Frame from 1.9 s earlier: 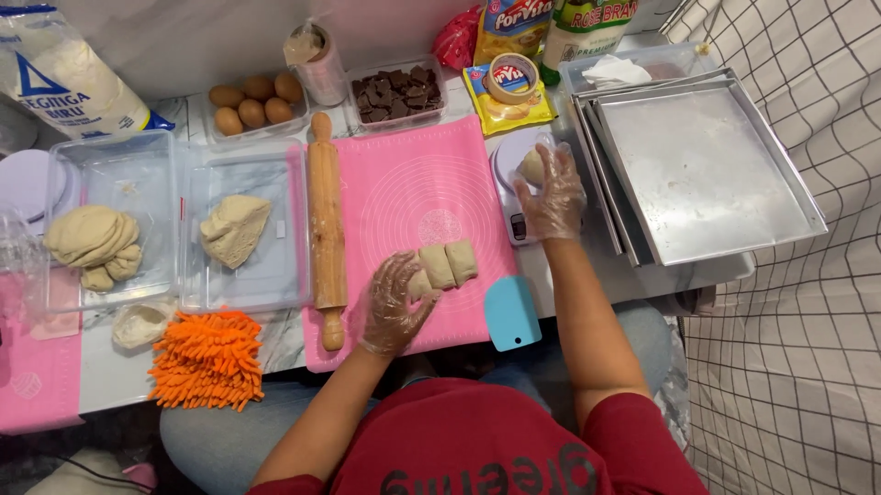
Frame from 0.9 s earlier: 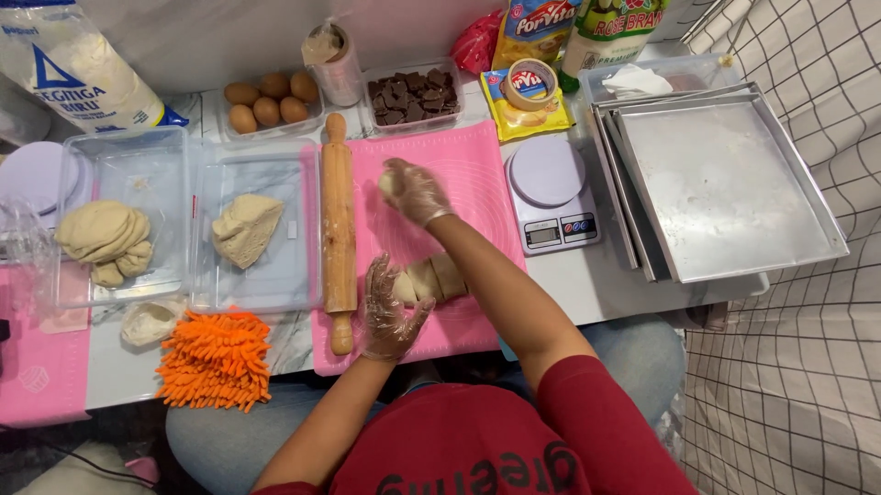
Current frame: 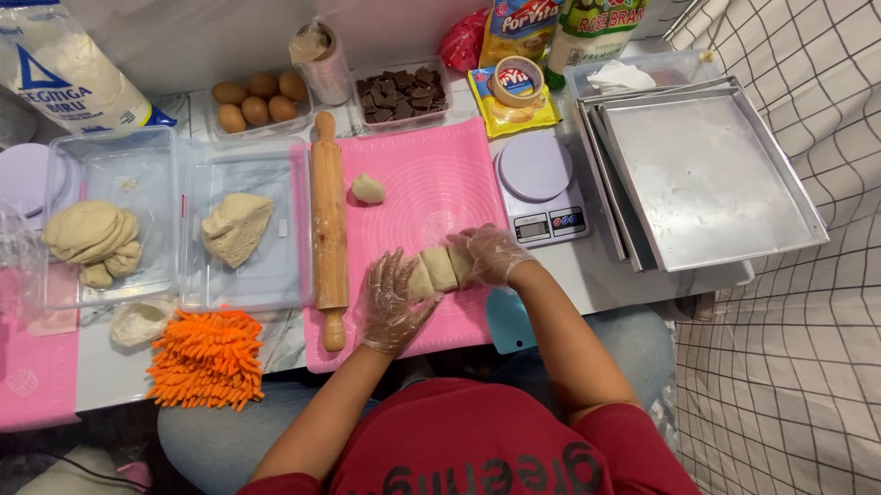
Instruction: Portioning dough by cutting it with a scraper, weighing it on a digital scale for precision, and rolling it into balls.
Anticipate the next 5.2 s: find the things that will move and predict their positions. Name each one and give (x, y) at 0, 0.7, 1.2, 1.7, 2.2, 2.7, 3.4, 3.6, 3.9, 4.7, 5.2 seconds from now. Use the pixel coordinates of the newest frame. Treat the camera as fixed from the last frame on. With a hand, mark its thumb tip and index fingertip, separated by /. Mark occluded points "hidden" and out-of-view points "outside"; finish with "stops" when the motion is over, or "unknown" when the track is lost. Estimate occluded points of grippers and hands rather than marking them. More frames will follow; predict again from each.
blue plastic dough scraper: (508, 322) (508, 322) (508, 322) (510, 302) (513, 254) (470, 201) (464, 192) (470, 200) (476, 209) (499, 295) (499, 295)
lumpy dough piece: (463, 261) (476, 277) (455, 237) (470, 225) (470, 226) (466, 225) (461, 228) (461, 229) (459, 226) (475, 230) (534, 171)
left hand: (438, 296)/(412, 262) (442, 295)/(417, 261) (449, 264)/(436, 234) (472, 245)/(459, 215) (468, 243)/(459, 216) (471, 244)/(466, 216) (462, 246)/(459, 222) (462, 244)/(460, 220) (458, 240)/(454, 216) (476, 249)/(461, 219) (471, 296)/(427, 239)
right hand: (464, 291)/(449, 240) (472, 289)/(486, 264) (452, 220)/(469, 206) (488, 324)/(526, 271) (508, 259)/(519, 249) (478, 212)/(482, 198) (470, 197)/(468, 198) (476, 197)/(477, 211) (467, 194)/(476, 178) (471, 247)/(486, 211) (529, 178)/(545, 157)

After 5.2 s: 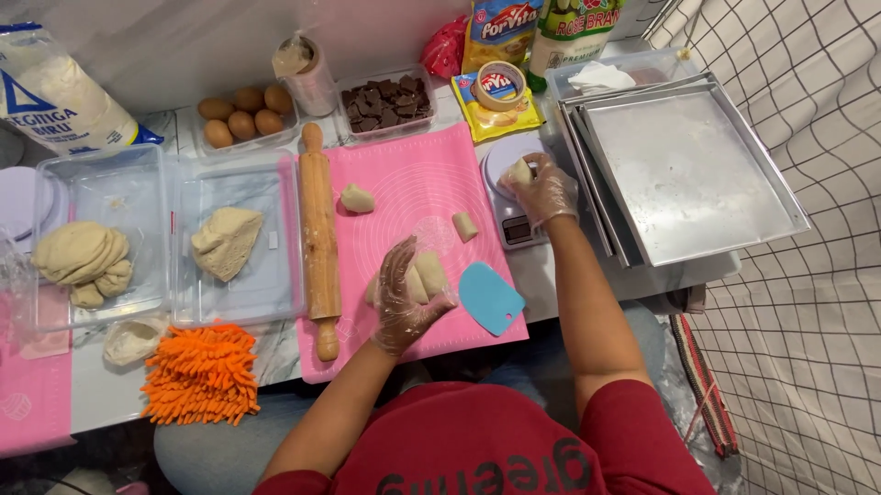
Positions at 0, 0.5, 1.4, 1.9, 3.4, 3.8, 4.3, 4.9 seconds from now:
blue plastic dough scraper: (490, 298) (490, 298) (490, 298) (480, 293) (512, 155) (512, 152) (517, 182) (449, 283)
left hand: (461, 301)/(413, 246) (453, 289)/(414, 248) (451, 281)/(421, 252) (444, 281)/(420, 251) (450, 296)/(429, 269) (450, 297)/(429, 268) (450, 295)/(424, 269) (426, 304)/(420, 281)
right hand: (514, 181)/(530, 160) (497, 265)/(507, 249) (521, 226)/(532, 212) (480, 326)/(495, 280) (519, 146)/(515, 164) (516, 163)/(520, 155) (506, 172)/(521, 175) (447, 276)/(456, 264)

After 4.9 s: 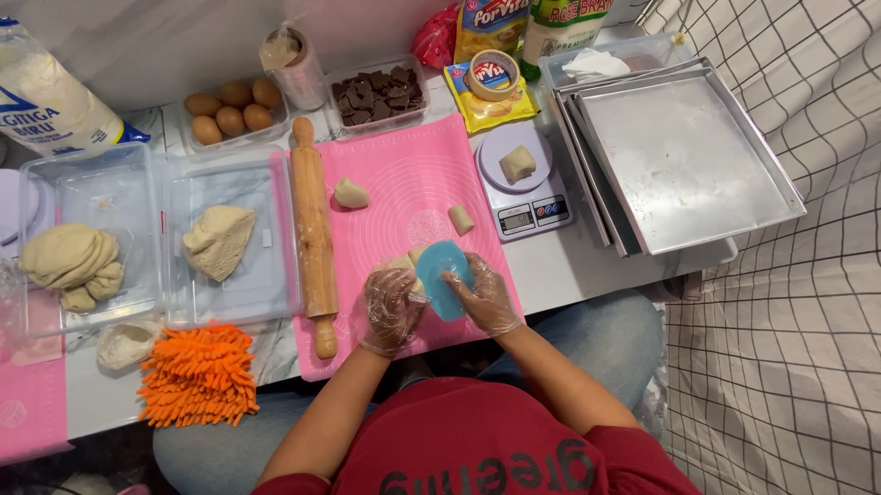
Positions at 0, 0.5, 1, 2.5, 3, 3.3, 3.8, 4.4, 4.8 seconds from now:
blue plastic dough scraper: (445, 278) (447, 276) (463, 264) (521, 181) (470, 327) (499, 237) (511, 186) (463, 310) (439, 327)
left hand: (422, 300)/(415, 276) (426, 292)/(413, 276) (424, 275)/(416, 256) (395, 264)/(415, 252) (407, 277)/(417, 276) (380, 270)/(395, 254) (375, 272)/(388, 255) (375, 268)/(385, 253) (381, 275)/(380, 254)
right hand: (442, 270)/(451, 258) (447, 269)/(457, 257) (467, 266)/(483, 249) (525, 160)/(530, 160) (438, 274)/(434, 264) (496, 197)/(502, 193) (521, 150)/(529, 149) (467, 263)/(462, 260) (426, 302)/(432, 304)

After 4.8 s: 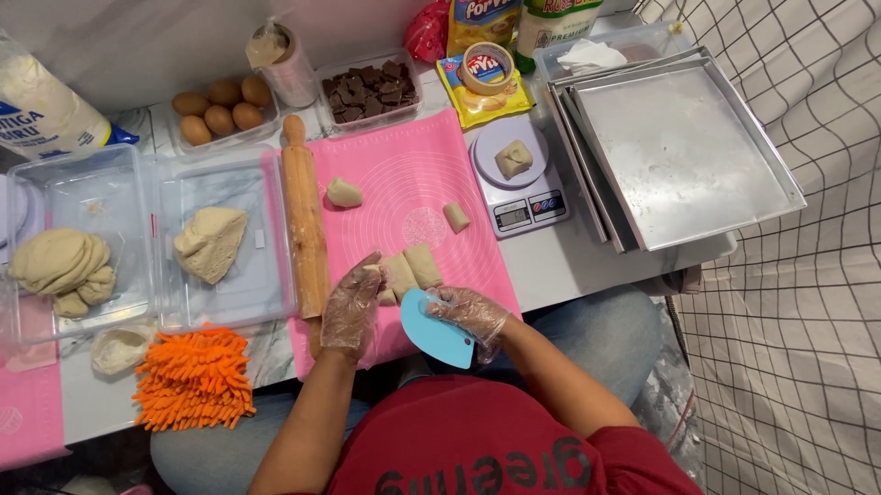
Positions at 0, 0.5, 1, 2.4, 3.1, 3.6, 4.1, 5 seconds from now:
blue plastic dough scraper: (436, 327) (446, 313) (473, 287) (501, 277) (501, 277) (501, 277) (501, 277) (493, 279)
lumpy dough piece: (513, 158) (513, 158) (513, 158) (513, 158) (513, 158) (513, 152) (513, 141) (386, 181)
left hand: (377, 275)/(376, 253) (353, 269)/(344, 256) (205, 252)/(194, 252) (349, 255)/(288, 228) (369, 308)/(358, 260) (393, 297)/(370, 266) stops
right hand: (423, 302)/(429, 303) (442, 294)/(444, 293) (472, 265)/(475, 270) (375, 340)/(374, 329) (463, 185)/(473, 167) (490, 146)/(507, 146) (503, 127)/(511, 135) (457, 146)/(413, 111)

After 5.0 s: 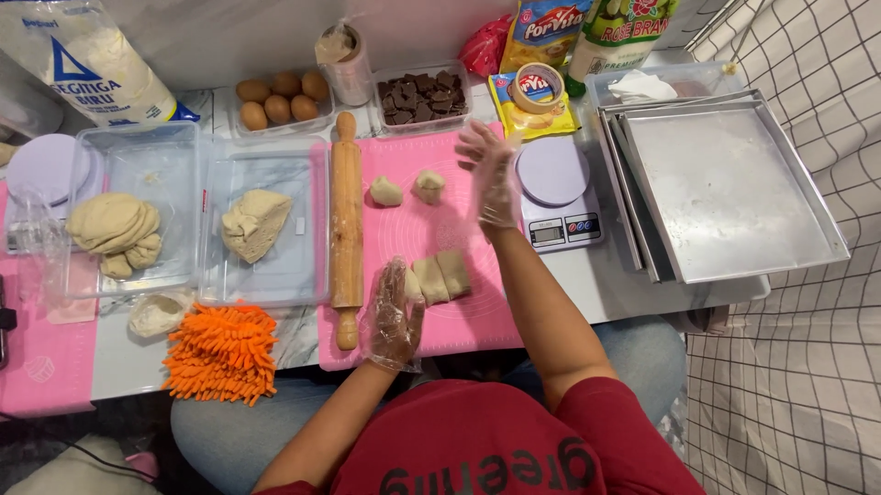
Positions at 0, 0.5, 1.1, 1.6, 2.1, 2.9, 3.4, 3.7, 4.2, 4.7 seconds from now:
blue plastic dough scraper: (527, 294) (523, 295) (517, 279) (552, 286) (552, 286) (552, 286) (547, 285) (542, 285) (489, 269) (471, 250)
block-shaped dough piece: (454, 271) (454, 271) (454, 271) (452, 274) (452, 277) (487, 276) (487, 282) (486, 281) (476, 286) (466, 285)
left hand: (426, 298)/(403, 265) (447, 303)/(414, 266) (466, 304)/(431, 259) (451, 292)/(433, 260) (449, 291)/(430, 261) (474, 315)/(439, 246) (492, 306)/(465, 264) (483, 304)/(469, 272) (472, 304)/(470, 272) (473, 306)/(465, 276)
right hand: (513, 160)/(470, 122) (510, 277)/(516, 256) (499, 300)/(510, 260) (457, 299)/(449, 246) (448, 291)/(447, 261) (486, 275)/(504, 263) (532, 296)/(566, 266) (538, 296)/(559, 270) (495, 285)/(502, 270) (479, 268)/(478, 247)

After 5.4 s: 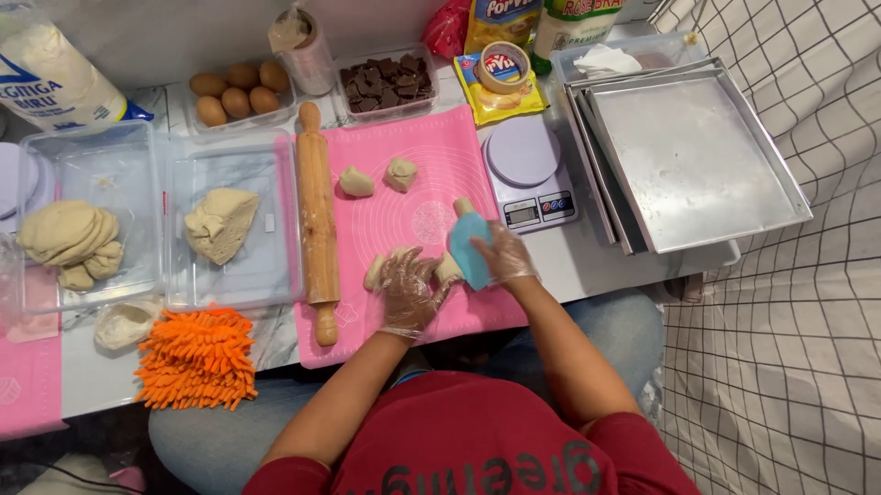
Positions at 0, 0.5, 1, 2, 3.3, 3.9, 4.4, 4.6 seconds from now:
blue plastic dough scraper: (471, 249) (535, 265) (547, 267) (547, 267) (530, 261) (533, 244) (457, 206) (449, 210)
block-shaped dough piece: (457, 265) (468, 261) (466, 261) (520, 159) stops
right hand: (470, 238)/(482, 226) (529, 258)/(552, 225) (466, 270)/(456, 246) (552, 191)/(568, 177) (516, 283)/(546, 247) (539, 249)/(540, 229) (460, 212)/(465, 217) (461, 208)/(467, 216)

